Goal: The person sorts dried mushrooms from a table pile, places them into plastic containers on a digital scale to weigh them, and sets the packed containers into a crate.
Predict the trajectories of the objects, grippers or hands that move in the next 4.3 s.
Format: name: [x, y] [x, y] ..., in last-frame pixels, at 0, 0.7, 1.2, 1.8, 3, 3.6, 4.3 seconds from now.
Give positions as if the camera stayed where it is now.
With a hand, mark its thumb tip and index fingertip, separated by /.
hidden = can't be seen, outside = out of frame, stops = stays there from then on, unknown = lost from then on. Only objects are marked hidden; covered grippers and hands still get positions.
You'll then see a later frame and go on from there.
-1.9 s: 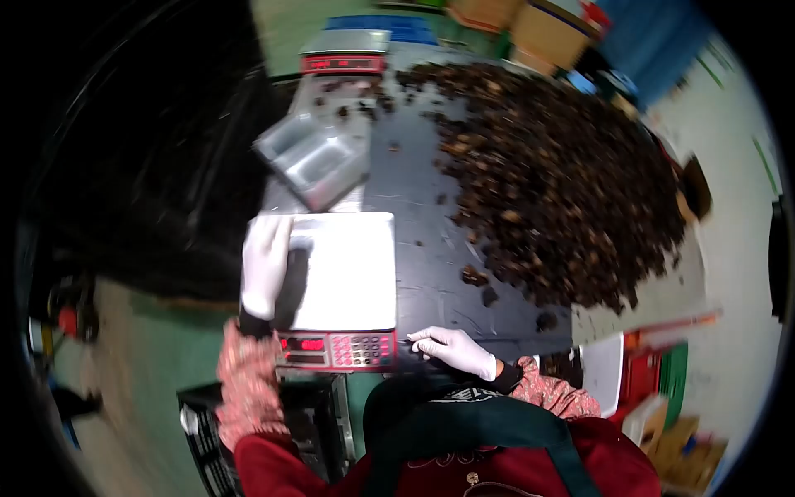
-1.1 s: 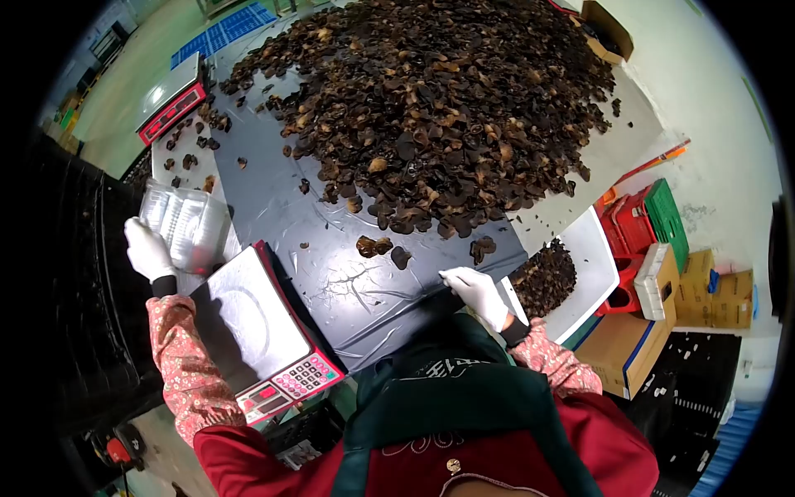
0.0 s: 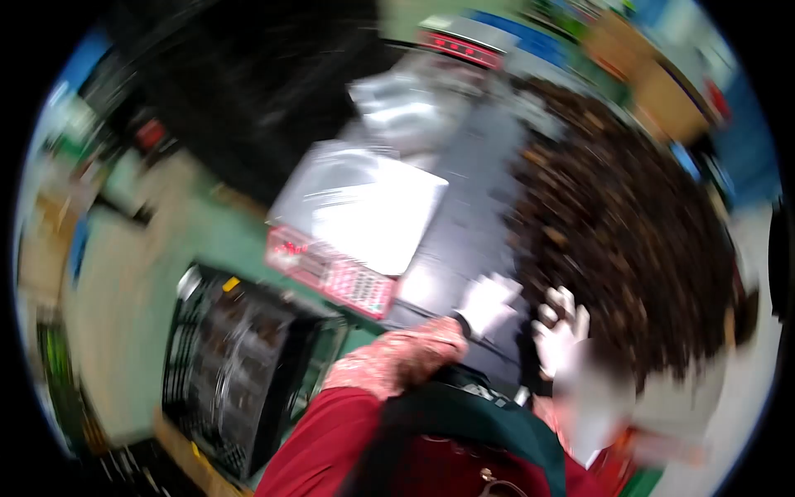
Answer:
handful of dark mushrooms: hidden [487, 287] [402, 236] [326, 204] [346, 225] stops
left hand: [515, 308]/[513, 291] [495, 275]/[508, 268] [383, 239]/[385, 232] [305, 203]/[310, 197] [527, 288]/[540, 269] [503, 247]/[502, 231] [421, 264]/[419, 255]
right hand: [578, 304]/[567, 293] [577, 269]/[575, 272] [409, 233]/[405, 241] [327, 215]/[325, 202] [557, 358]/[585, 347] [540, 251]/[548, 230] [511, 294]/[512, 288]

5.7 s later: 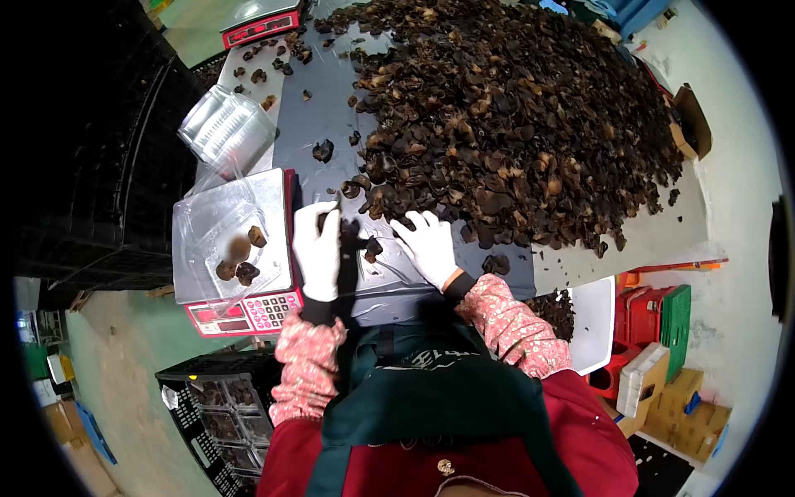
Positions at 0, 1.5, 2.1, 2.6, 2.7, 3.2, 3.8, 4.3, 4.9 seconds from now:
handful of dark mushrooms: [348, 232] [231, 258] [231, 258] [231, 258] [231, 258] [231, 258] hidden hidden hidden
handful of dark mushrooms: hidden hidden [383, 196] [340, 229] [345, 242] [370, 235] [226, 279] [219, 251] [228, 255]
left hand: [331, 214]/[329, 208] [212, 295]/[202, 274] [386, 201]/[375, 186] [342, 232]/[338, 217] [341, 243]/[340, 222] [379, 250]/[368, 243] [226, 281]/[220, 274] [208, 256]/[196, 240] [342, 249]/[346, 239]
right hand: [400, 241]/[395, 223] [380, 204]/[378, 189] [428, 207]/[431, 202] [512, 289]/[515, 270] [456, 270]/[459, 245] [422, 240]/[425, 217] [342, 240]/[338, 216] [219, 267]/[211, 231] [388, 222]/[387, 219]

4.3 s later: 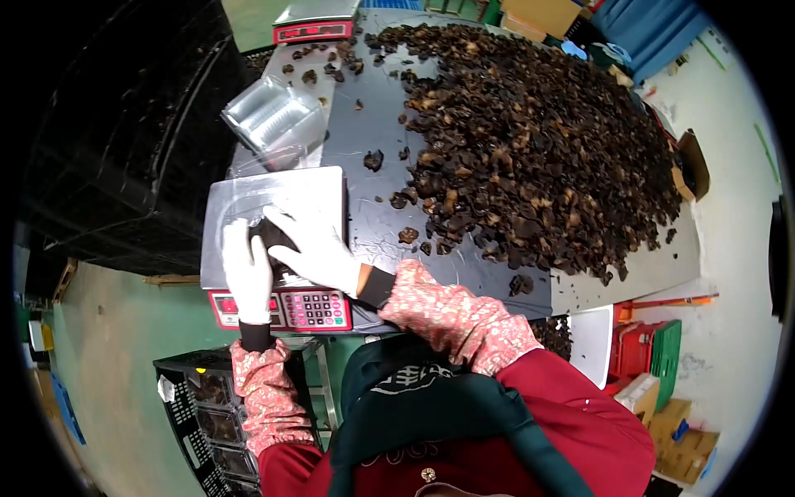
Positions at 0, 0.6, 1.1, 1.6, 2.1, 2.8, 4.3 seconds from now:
small bunch of dark mushrooms: hidden hidden [437, 220] [385, 227] [261, 237] hidden hidden
dark mushroom piece: hidden hidden hidden hidden [432, 229] [518, 276] hidden
left hand: [255, 240]/[243, 221] [392, 254]/[396, 246] [432, 229]/[431, 216] [390, 232]/[385, 221] [249, 259]/[250, 229] [431, 256]/[425, 235] [221, 235]/[199, 220]
right hand: [276, 251]/[273, 213] [439, 234]/[437, 231] [492, 255]/[488, 251] [463, 231]/[453, 217] [438, 233]/[424, 222] [524, 263]/[514, 259] [425, 250]/[425, 240]

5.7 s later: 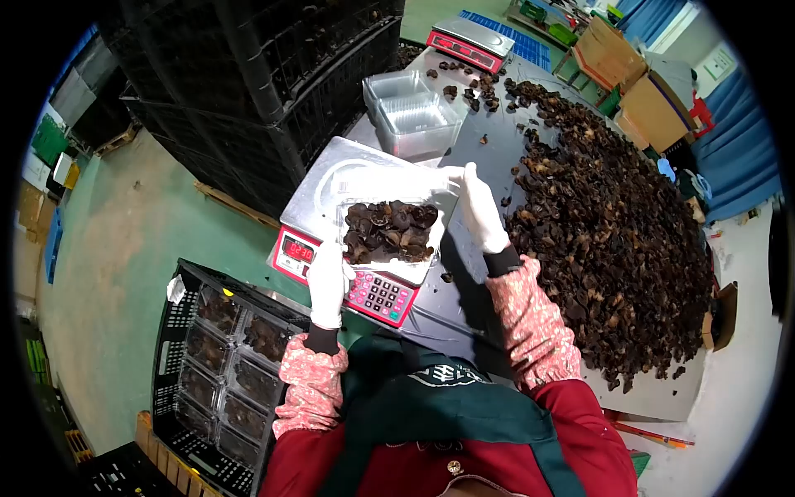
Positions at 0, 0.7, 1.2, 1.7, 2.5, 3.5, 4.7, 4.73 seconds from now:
clear plastic clamshell container: [391, 224] [391, 237] [227, 348] [206, 315] hidden [214, 313] stops
clear plastic clamshell container: hidden hidden hidden hidden [414, 118] [392, 214] [383, 221] [383, 221]
left hand: [332, 243]/[344, 240] [351, 274]/[348, 248] [210, 391]/[209, 376] [186, 311]/[173, 316] [430, 134]/[425, 127] [409, 256]/[411, 239] [530, 258]/[542, 243] [530, 255]/[541, 242]
right hand: [461, 169]/[437, 173] [445, 257]/[436, 250] [285, 382]/[269, 358] [355, 339]/[348, 330] [522, 375]/[522, 367] [529, 330]/[524, 323] [553, 279]/[577, 252] [553, 278]/[573, 252]

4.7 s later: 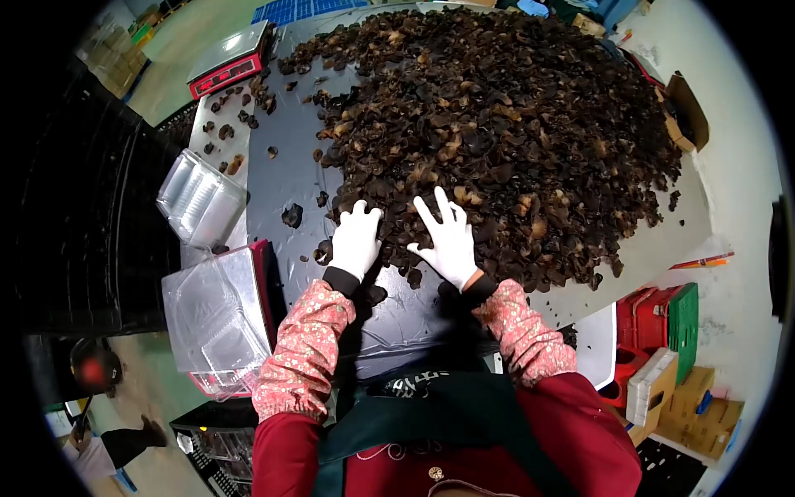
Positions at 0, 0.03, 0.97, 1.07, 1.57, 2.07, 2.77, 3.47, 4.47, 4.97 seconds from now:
crumpled white paper: [185, 442] [185, 442] [185, 442] [185, 442] [185, 442] [185, 442] [113, 378] [69, 327] stops
handful of dark mushrooms: hidden hidden [231, 312] [216, 323] [225, 339] stops
small bunch of dark mushrooms: hidden hidden hidden hidden hidden hidden hidden hidden [303, 271] [311, 256]
left hand: [378, 240]/[379, 215] [375, 238]/[375, 216] [216, 355]/[200, 345] [220, 367]/[194, 349] [191, 449]/[197, 451] [188, 443]/[194, 442] [115, 387]/[123, 384] [68, 323]/[85, 329] [312, 351]/[309, 338] [316, 267]/[310, 247]
right hand: [417, 246]/[419, 200] [416, 245]/[414, 204] [207, 334]/[209, 328] [192, 352]/[196, 340] [218, 356]/[192, 335] [217, 346]/[197, 330] [220, 353]/[200, 338] [248, 346]/[229, 329] [403, 318]/[410, 283] [355, 271]/[343, 247]

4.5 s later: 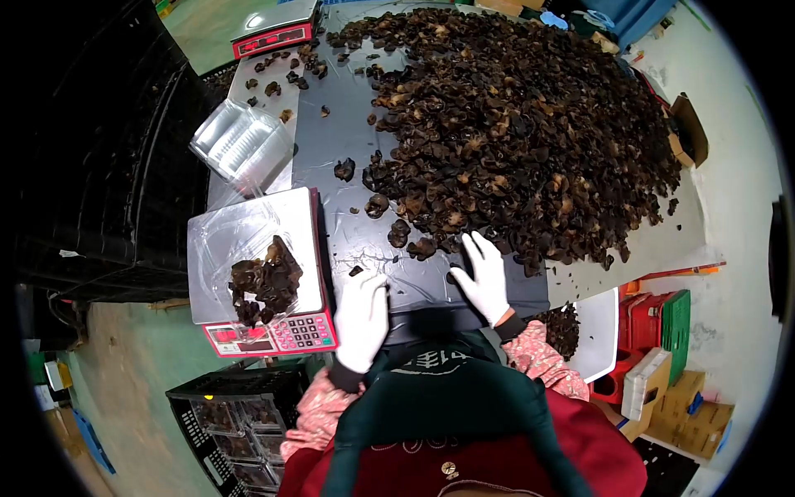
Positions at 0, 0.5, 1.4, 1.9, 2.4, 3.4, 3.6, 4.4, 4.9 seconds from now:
small bunch of dark mushrooms: [376, 206] [384, 194] [202, 311] [204, 321] hidden hidden hidden hidden hidden
small bunch of brown mushrooms: hidden [403, 200] [312, 222] [242, 295] [235, 293] hidden hidden hidden hidden
dark mushroom piece: hidden hidden hidden hidden hidden [286, 324] [422, 288] hidden hidden
small bunch of dark mushrooms: hidden hidden hidden hidden hidden hidden hidden [385, 250] [382, 289]
left hand: [373, 290]/[371, 276] [372, 216]/[368, 195] [225, 302]/[212, 300] [223, 319]/[213, 299] [245, 320]/[221, 313] [277, 327]/[286, 316] [390, 311]/[402, 308] [392, 257]/[390, 255] [389, 294]/[380, 283]
right hand: [454, 269]/[467, 234] [409, 224]/[400, 199] [306, 233]/[299, 209] [245, 303]/[226, 281] [251, 284]/[231, 271] [310, 332]/[282, 295] [424, 306]/[416, 282] [453, 276]/[460, 238] [476, 240]/[473, 232]

